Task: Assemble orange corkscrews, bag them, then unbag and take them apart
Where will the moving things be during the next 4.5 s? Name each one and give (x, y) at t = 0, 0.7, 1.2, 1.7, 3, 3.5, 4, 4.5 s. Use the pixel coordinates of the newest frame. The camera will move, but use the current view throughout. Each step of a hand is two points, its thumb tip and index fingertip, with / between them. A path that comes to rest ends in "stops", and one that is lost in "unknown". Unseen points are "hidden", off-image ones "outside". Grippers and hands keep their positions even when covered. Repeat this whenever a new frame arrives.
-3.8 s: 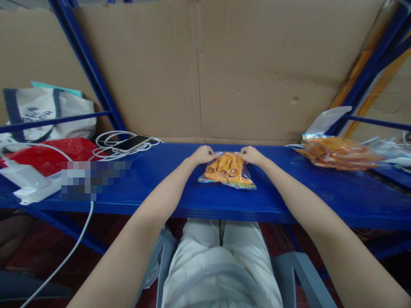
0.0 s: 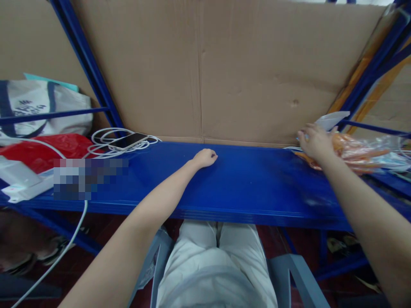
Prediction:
bunch of orange corkscrews: (340, 145) (340, 145) (340, 145) (340, 145) hidden (335, 143) stops
left hand: (216, 156)/(215, 158) (176, 148)/(168, 140) (154, 154)/(140, 146) (158, 152)/(144, 143) (198, 154)/(200, 150) stops
right hand: (299, 134)/(297, 133) (267, 160)/(262, 159) stops

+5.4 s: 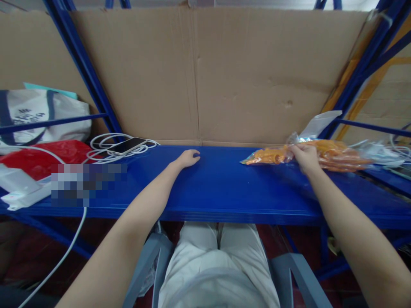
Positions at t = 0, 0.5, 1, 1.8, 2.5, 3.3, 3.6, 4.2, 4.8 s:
clear plastic bag with colorful header: (273, 156) (249, 158) (227, 164) (225, 154) (221, 149) (227, 148) (231, 147) (235, 144) (238, 144)
bunch of orange corkscrews: (272, 156) (250, 159) (226, 163) (223, 156) (221, 150) (226, 150) (231, 149) (235, 147) (237, 147)
right hand: (287, 149)/(289, 155) (266, 159)/(270, 161) (242, 158)/(244, 159) (219, 168)/(214, 146) (230, 152)/(224, 147) (236, 148)/(233, 145) (241, 144)/(239, 143) (246, 133)/(247, 135) (247, 130)/(248, 133)

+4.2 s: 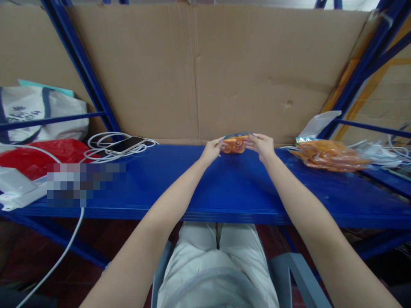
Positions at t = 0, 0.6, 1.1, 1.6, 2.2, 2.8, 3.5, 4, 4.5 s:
clear plastic bag with colorful header: (234, 144) (238, 143) (233, 142) (234, 140) (236, 139) (234, 138) (236, 139) (238, 131) (241, 139)
left hand: (224, 140)/(226, 136) (226, 143)/(222, 137) (222, 138)/(223, 141) (223, 138)/(225, 139) (225, 142)/(224, 141) (224, 141)/(226, 143) (227, 149)/(229, 153) (229, 139)/(227, 142) (233, 150)/(232, 154)

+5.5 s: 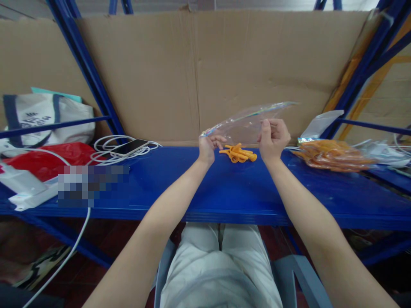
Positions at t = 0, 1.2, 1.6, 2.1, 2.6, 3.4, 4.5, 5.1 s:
clear plastic bag with colorful header: (245, 124) (225, 147) (218, 148) (215, 152) (211, 148) (220, 150) (227, 156) (232, 154)
left hand: (211, 124)/(220, 130) (208, 140)/(209, 141) (200, 142)/(202, 141) (199, 146)/(200, 142) (192, 143)/(197, 141) (203, 143)/(208, 144) (211, 141)/(214, 144) (214, 140)/(216, 146)
right hand: (264, 120)/(256, 120) (238, 147)/(241, 144) (234, 152)/(237, 148) (236, 157)/(235, 150) (231, 149)/(234, 146) (231, 148)/(235, 144) (242, 144)/(246, 144) (253, 139)/(255, 139)

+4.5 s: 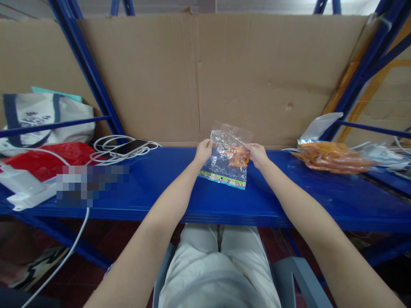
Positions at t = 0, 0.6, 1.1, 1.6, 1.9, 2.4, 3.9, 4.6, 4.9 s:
clear plastic bag with colorful header: (227, 157) (231, 155) (243, 144) (249, 140) (254, 134) (242, 136) (246, 138) (195, 132) (175, 143)
left hand: (211, 142)/(214, 145) (214, 141)/(216, 147) (223, 140)/(217, 153) (221, 137)/(219, 151) (231, 140)/(234, 156) (240, 155)/(235, 165) (231, 163)/(250, 159) (188, 154)/(200, 150) (178, 161)/(187, 156)
right hand: (242, 145)/(246, 145) (253, 140)/(255, 140) (268, 137)/(268, 137) (275, 137)/(275, 138) (279, 140)/(279, 139) (263, 143)/(265, 142) (267, 139)/(269, 140) (261, 131)/(264, 137) (252, 138)/(255, 141)

